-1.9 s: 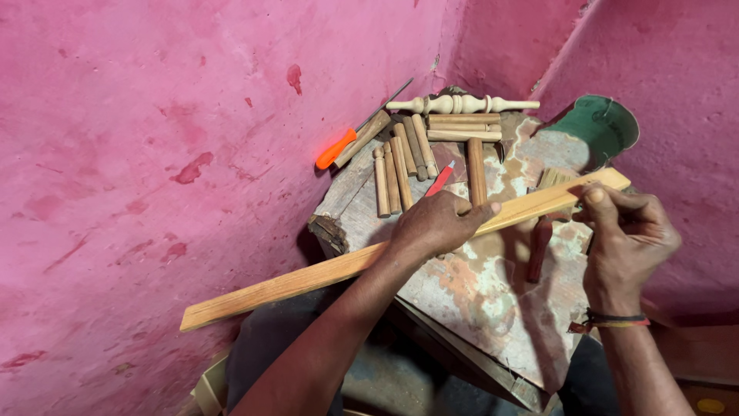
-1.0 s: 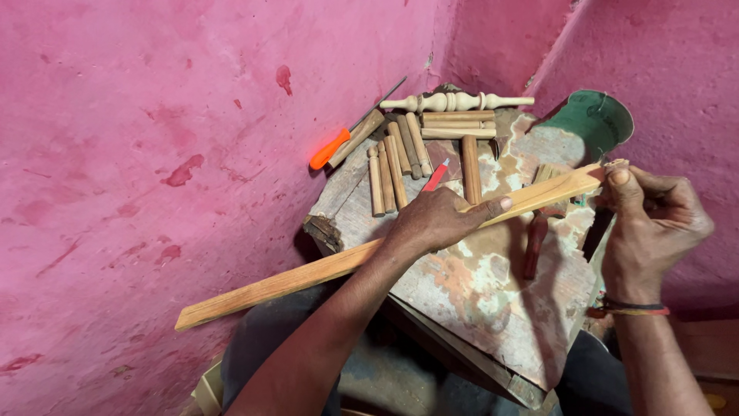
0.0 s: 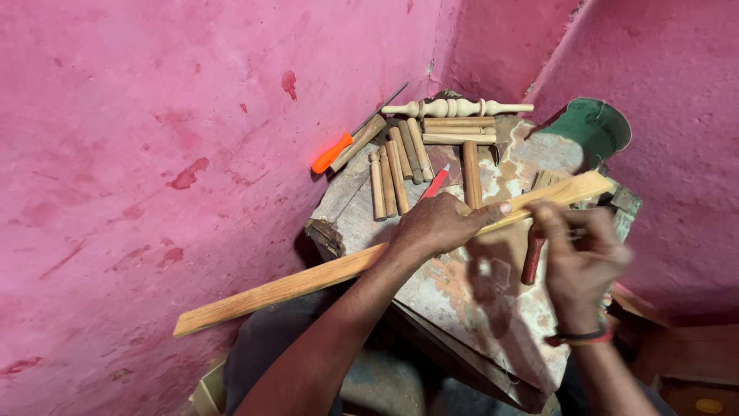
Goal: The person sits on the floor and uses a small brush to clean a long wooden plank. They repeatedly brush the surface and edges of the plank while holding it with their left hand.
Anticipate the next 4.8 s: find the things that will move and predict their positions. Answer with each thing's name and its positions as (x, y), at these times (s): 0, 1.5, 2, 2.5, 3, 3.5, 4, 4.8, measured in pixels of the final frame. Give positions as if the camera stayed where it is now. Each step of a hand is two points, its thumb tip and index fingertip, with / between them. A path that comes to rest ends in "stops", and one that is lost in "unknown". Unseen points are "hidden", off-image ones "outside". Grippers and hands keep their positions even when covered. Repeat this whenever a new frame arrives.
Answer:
small piece of sandpaper: (535, 207) (556, 193) (582, 187) (591, 184) (601, 184) (604, 183) (603, 185) (495, 218)
left hand: (506, 213)/(458, 243) (504, 214)/(452, 236) (502, 212)/(453, 237) (501, 210)/(458, 238) (503, 211)/(459, 243) (501, 211)/(462, 245) (500, 212)/(456, 244) (491, 207)/(451, 238)
right hand: (547, 208)/(548, 221) (571, 193)/(575, 205) (589, 186)/(589, 200) (598, 185)/(599, 194) (608, 185)/(610, 197) (610, 185)/(611, 195) (612, 186)/(611, 199) (507, 218)/(512, 226)

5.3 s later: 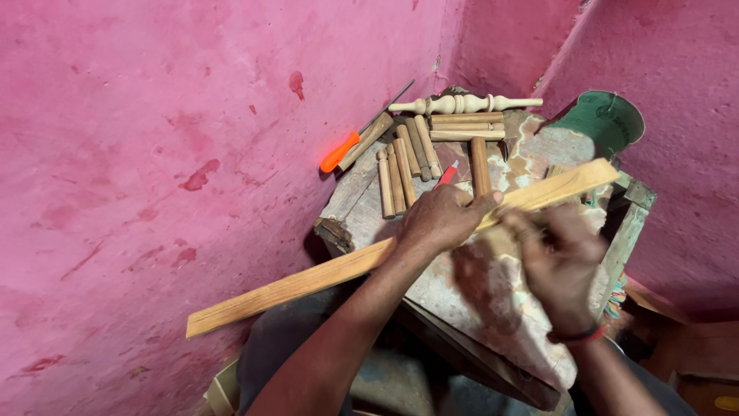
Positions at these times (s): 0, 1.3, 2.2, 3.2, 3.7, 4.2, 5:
long wooden plank: (405, 247) (400, 252) (398, 252) (393, 250) (390, 253) (391, 251) (436, 231)
small piece of sandpaper: (506, 213) (575, 194) (533, 204) (487, 220) (565, 199) (595, 178) (611, 208)
left hand: (502, 199)/(466, 231) (495, 202)/(469, 231) (493, 201)/(466, 234) (492, 203)/(464, 230) (497, 204)/(464, 223) (496, 200)/(465, 226) (520, 210)/(485, 228)
right hand: (515, 214)/(519, 219) (581, 193)/(586, 207) (547, 203)/(549, 212) (496, 229)/(500, 229) (576, 193)/(577, 206) (606, 186)/(608, 194) (626, 201)/(612, 198)

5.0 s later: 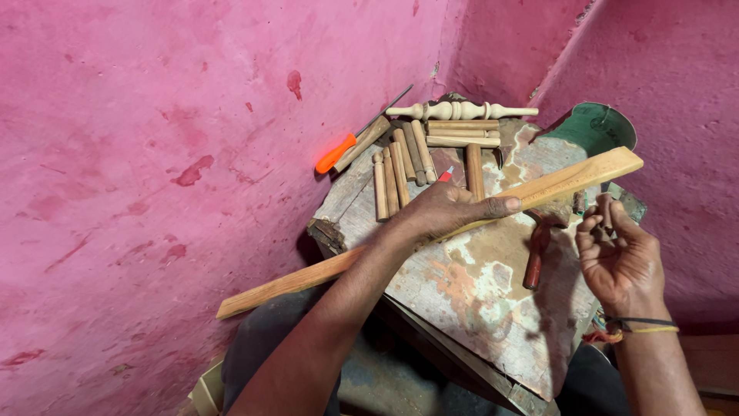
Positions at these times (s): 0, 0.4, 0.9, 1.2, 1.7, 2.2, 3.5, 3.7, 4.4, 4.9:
long wooden plank: (430, 232) (421, 239) (418, 243) (404, 249) (396, 256) (403, 254) (465, 226) (478, 220) (476, 216) (489, 218)
small piece of sandpaper: (604, 210) (557, 237) hidden hidden hidden hidden hidden hidden (596, 209) (634, 197)
left hand: (511, 212)/(479, 230) (513, 216)/(473, 232) (516, 216)/(484, 234) (512, 214)/(484, 231) (514, 234)/(483, 247) (515, 225)/(483, 237) (493, 209)/(480, 224) (496, 201)/(487, 217) (499, 199)/(481, 208) (507, 204)/(485, 219)
right hand: (619, 203)/(605, 201) (574, 222)/(564, 211) (534, 222)/(531, 223) (596, 197)/(581, 205) (611, 195)/(584, 203) (593, 195)/(571, 214) (595, 230)/(583, 205) (587, 227)/(587, 203) (609, 205)/(609, 197) (624, 187)/(633, 188)

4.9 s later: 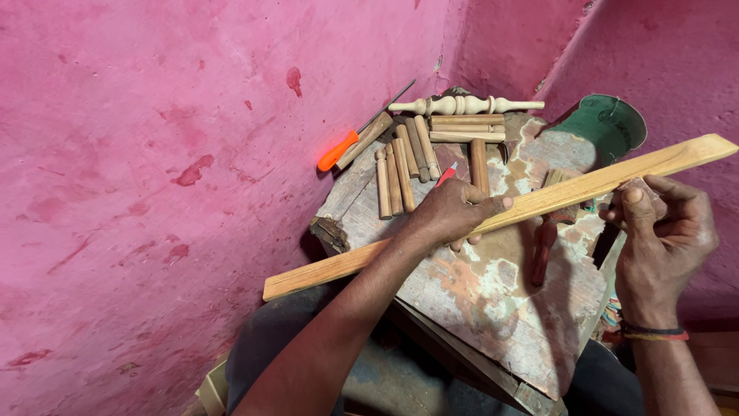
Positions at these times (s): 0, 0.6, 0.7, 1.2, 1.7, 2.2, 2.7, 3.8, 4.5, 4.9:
small piece of sandpaper: (642, 196) (612, 188) (634, 177) (592, 184) (584, 184) (593, 184) (566, 187) (560, 196) (500, 214) (491, 227)
left hand: (512, 202)/(489, 218) (511, 202)/(487, 219) (509, 202)/(485, 220) (508, 198)/(490, 215) (500, 197)/(484, 217) (496, 194)/(482, 208) (497, 191)/(487, 211) (498, 197)/(487, 212) (495, 199)/(488, 217) (503, 202)/(490, 219)
right hand: (633, 186)/(642, 187) (626, 191)/(630, 201) (644, 178)/(652, 193) (607, 185)/(614, 198) (593, 190)/(603, 201) (605, 182)/(611, 200) (573, 193)/(579, 203) (564, 196)/(573, 209) (508, 222)/(522, 232) (497, 235)/(508, 240)

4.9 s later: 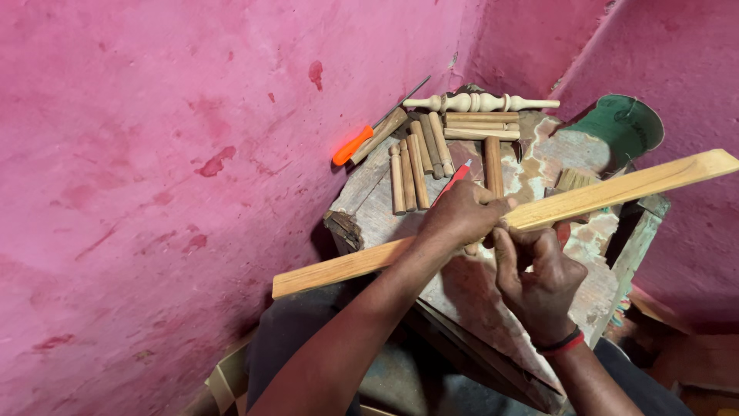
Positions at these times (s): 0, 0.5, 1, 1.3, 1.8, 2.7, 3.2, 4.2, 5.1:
small piece of sandpaper: (503, 225) (502, 224) (521, 212) (632, 177) (620, 181) (527, 214) (629, 184) (541, 206) (635, 179)
right hand: (509, 233)/(520, 238) (508, 230)/(520, 237) (527, 219)/(536, 226) (636, 191)/(640, 201) (628, 189)/(634, 203) (533, 224)/(541, 233) (629, 189)/(635, 206) (553, 204)/(565, 214) (632, 196)/(639, 210)

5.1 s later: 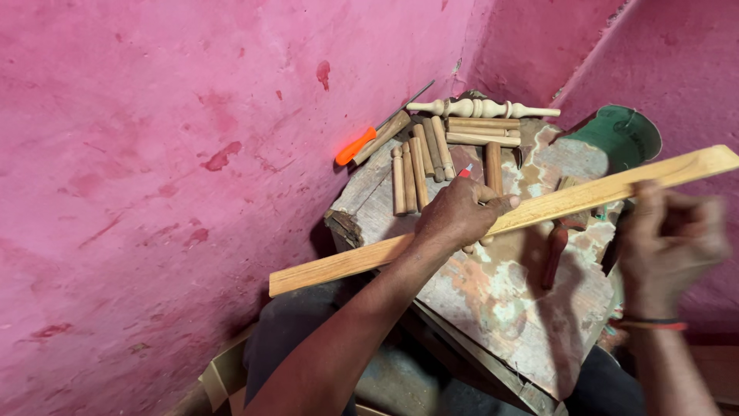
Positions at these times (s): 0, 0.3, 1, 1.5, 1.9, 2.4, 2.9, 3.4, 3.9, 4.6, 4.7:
long wooden plank: (502, 220) (504, 219) (508, 219) (505, 226) (502, 221) (501, 221) (495, 221) (513, 202) (524, 206) (536, 219) (538, 217)
small piece of sandpaper: (644, 186) (509, 221) (512, 214) (571, 205) (618, 187) (508, 220) (614, 193) (570, 221) (579, 237) hidden hidden
left hand: (519, 202)/(500, 212) (519, 201)/(501, 210) (517, 203)/(505, 223) (516, 209)/(500, 229) (515, 205)/(500, 216) (513, 204)/(502, 214) (516, 201)/(502, 207) (533, 199)/(511, 207) (537, 210)/(518, 213) (548, 228)/(532, 216) (547, 228)/(530, 215)
right hand: (642, 203)/(647, 217) (515, 229)/(529, 237) (518, 226)/(531, 230) (574, 206)/(584, 217) (624, 190)/(632, 209) (516, 229)/(523, 235) (623, 188)/(630, 212) (571, 225)/(573, 213) (593, 223)/(591, 218) (565, 225)/(557, 219) (577, 221)/(566, 223)

